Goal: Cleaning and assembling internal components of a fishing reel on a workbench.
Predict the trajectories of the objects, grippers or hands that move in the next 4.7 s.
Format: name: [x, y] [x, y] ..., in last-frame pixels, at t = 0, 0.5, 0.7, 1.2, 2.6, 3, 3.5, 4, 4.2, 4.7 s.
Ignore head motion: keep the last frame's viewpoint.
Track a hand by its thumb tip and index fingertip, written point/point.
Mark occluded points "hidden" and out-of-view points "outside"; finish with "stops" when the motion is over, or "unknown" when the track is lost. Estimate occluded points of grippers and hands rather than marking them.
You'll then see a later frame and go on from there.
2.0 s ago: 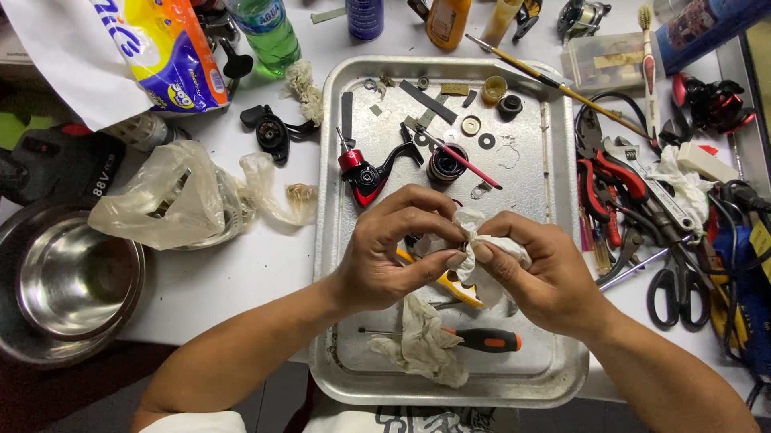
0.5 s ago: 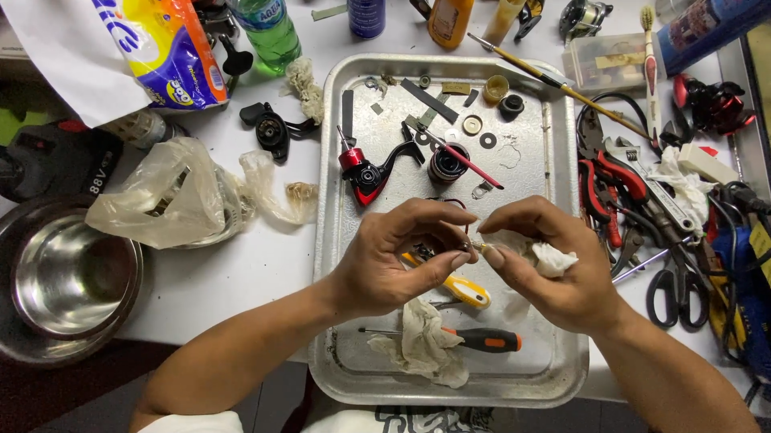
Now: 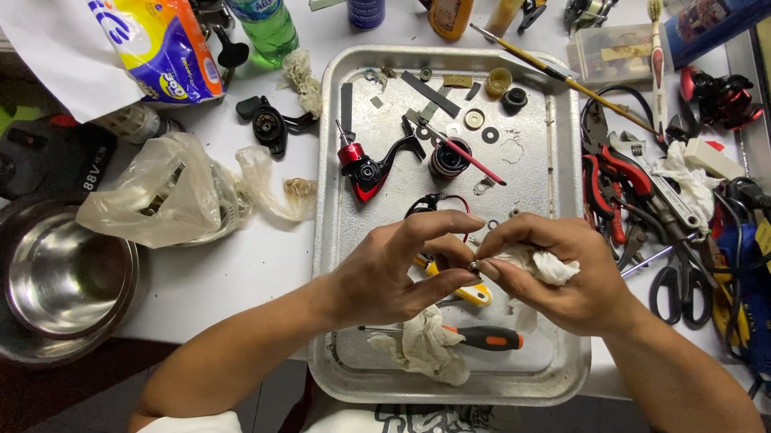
small metal bearing: [475, 266] [480, 262] [481, 268] [478, 283] [478, 291] [477, 291] [476, 288] [476, 282] [478, 276] [475, 269]
left hand: [470, 272]/[479, 217] [475, 268]/[482, 257] [474, 276]/[480, 265] [471, 286]/[478, 281] [473, 300]/[472, 290] [468, 301]/[469, 290] [469, 295]/[468, 286] [469, 291]/[468, 279] [470, 281]/[470, 275] [472, 280]/[465, 274]
right hand: [489, 264]/[481, 254] [493, 267]/[487, 256] [493, 271]/[488, 268] [482, 280]/[483, 284] [492, 288]/[485, 292] [486, 290]/[486, 295] [485, 286]/[482, 291] [487, 274]/[482, 283] [491, 272]/[486, 275] [490, 270]/[483, 268]

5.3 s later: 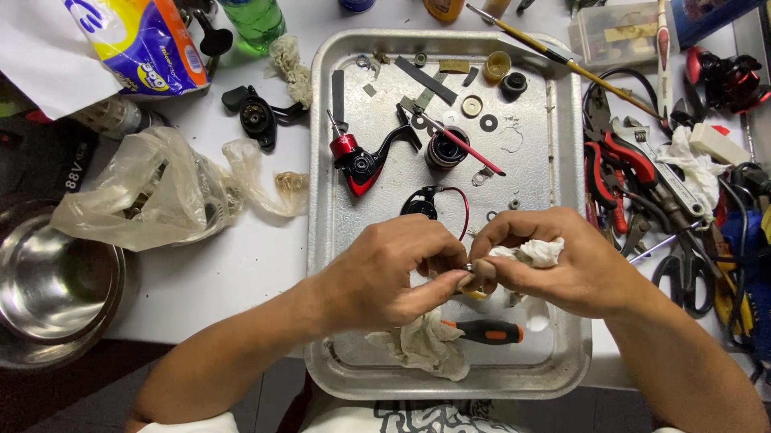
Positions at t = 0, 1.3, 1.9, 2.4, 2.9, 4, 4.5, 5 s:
white tissue: [534, 253] [544, 254] [532, 258] [526, 256] [527, 265] [545, 258] [548, 263] [548, 264]
right hand: [478, 264]/[475, 271] [481, 267]/[480, 270] [473, 278]/[473, 281] [471, 275]/[472, 277] [475, 283]/[468, 283] [486, 271]/[482, 265] stops

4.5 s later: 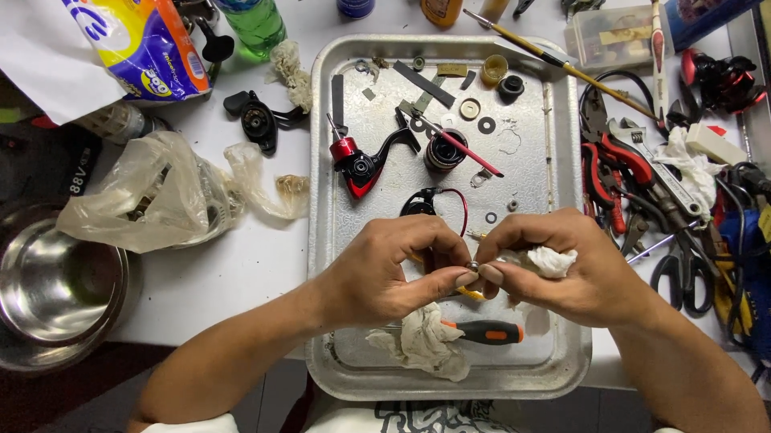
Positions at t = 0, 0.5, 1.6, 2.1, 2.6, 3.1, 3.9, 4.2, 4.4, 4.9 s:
small metal bearing: [475, 265] [473, 261] [468, 272] [467, 275] [468, 277] [469, 277] [467, 288] stops
white tissue: [546, 261] [546, 262] [542, 267] [541, 267] [541, 266] [537, 262] [528, 272] [523, 269] stops
left hand: [469, 278]/[465, 269] [468, 276]/[465, 265] [461, 277]/[457, 273] [463, 282]/[460, 278] [465, 283]/[461, 279] [464, 284]/[460, 279] [455, 294]/[459, 288] [457, 294]/[457, 288] stops
right hand: [483, 271]/[481, 274] [485, 270]/[482, 268] [482, 274]/[477, 278] [485, 282]/[474, 285] [482, 286]/[475, 288] [482, 284]/[474, 291] [477, 291]/[465, 297] [470, 289]/[466, 296] stops

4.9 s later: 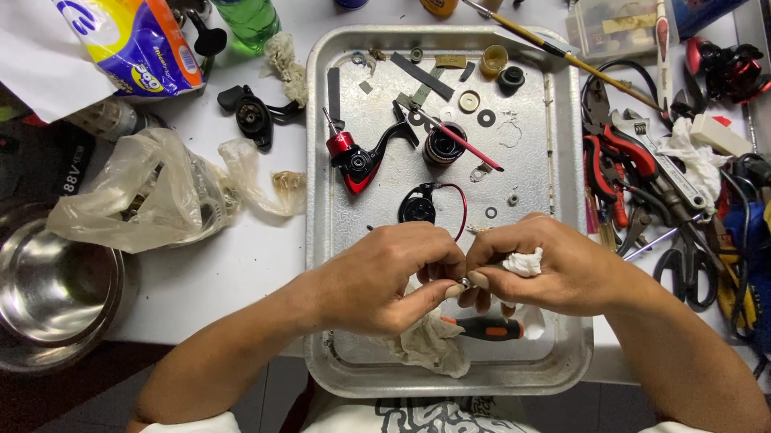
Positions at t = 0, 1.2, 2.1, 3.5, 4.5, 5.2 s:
small metal bearing: [466, 283] [472, 268] [466, 278] [463, 269] [471, 268] [474, 263]
white tissue: [523, 262] [549, 266] [532, 270] [521, 260] [536, 258] [552, 262]
left hand: [455, 289]/[453, 281] [465, 276]/[462, 269] [456, 284]/[455, 279] [453, 275]/[453, 267] [464, 268]/[463, 264] [468, 269]/[469, 259]
right hand: [471, 282]/[469, 292] [486, 276]/[481, 277] [475, 285]/[465, 289] [468, 268]/[465, 274] [480, 271]/[479, 276] [488, 264]/[478, 271]

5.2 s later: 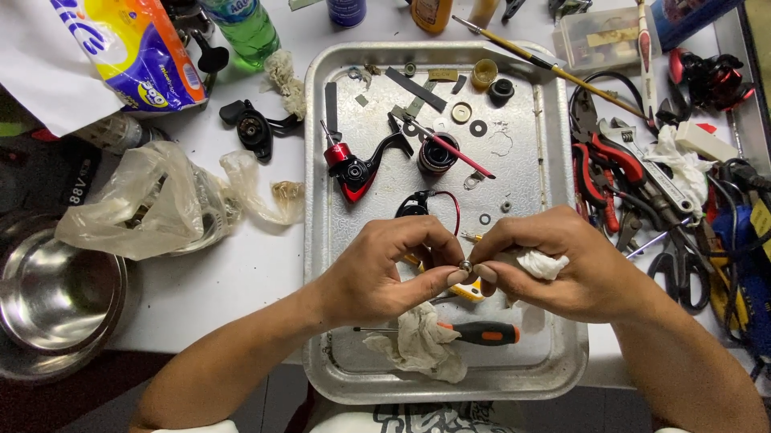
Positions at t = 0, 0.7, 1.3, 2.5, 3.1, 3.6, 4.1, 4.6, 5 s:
white tissue: [540, 263] [523, 265] [531, 263] [539, 271] [528, 267] [521, 276] [540, 258] [528, 277] [536, 265]
right hand: [479, 266]/[470, 274] [469, 268]/[462, 283] [476, 273]/[467, 285] [476, 273]/[470, 270] [468, 276]/[464, 275] [470, 276]/[462, 272] [499, 254]/[480, 258] [488, 302]/[491, 273] [490, 262]/[475, 254]

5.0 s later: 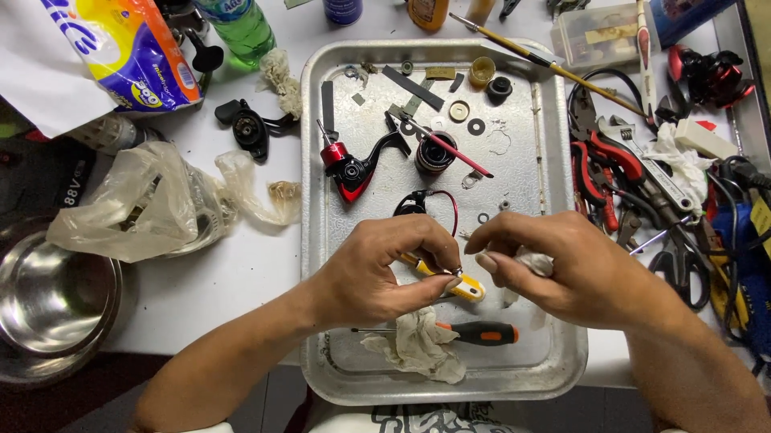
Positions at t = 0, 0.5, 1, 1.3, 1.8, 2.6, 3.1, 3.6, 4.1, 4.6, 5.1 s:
small metal bearing: [458, 273] [465, 276] [452, 249] [449, 238] [420, 236] hidden hidden hidden hidden hidden hidden
white tissue: [534, 265] [496, 259] [493, 234] [483, 243] [475, 237] [462, 243] [469, 242] [490, 231] [506, 232] [495, 231] [498, 233]
small steel bowl: [53, 292] [53, 292] [53, 292] [53, 292] [53, 292] [49, 300] [50, 285] [54, 313] [344, 288] [343, 289] [353, 288]
left hand: [455, 280]/[456, 268] [457, 281]/[460, 270] [449, 260]/[445, 243] [448, 249]/[442, 233] [421, 245]/[409, 232] [8, 303]/outside outside outside [308, 275]/[305, 267] [304, 280]/[301, 265] [345, 284]/[349, 292]
right hand: [487, 262]/[472, 254] [519, 235]/[487, 222] [485, 231]/[490, 189] [472, 241]/[471, 225] [488, 234]/[486, 214] [489, 236]/[485, 223] [492, 237]/[489, 223] [511, 226]/[507, 213] [521, 227]/[517, 211] stops

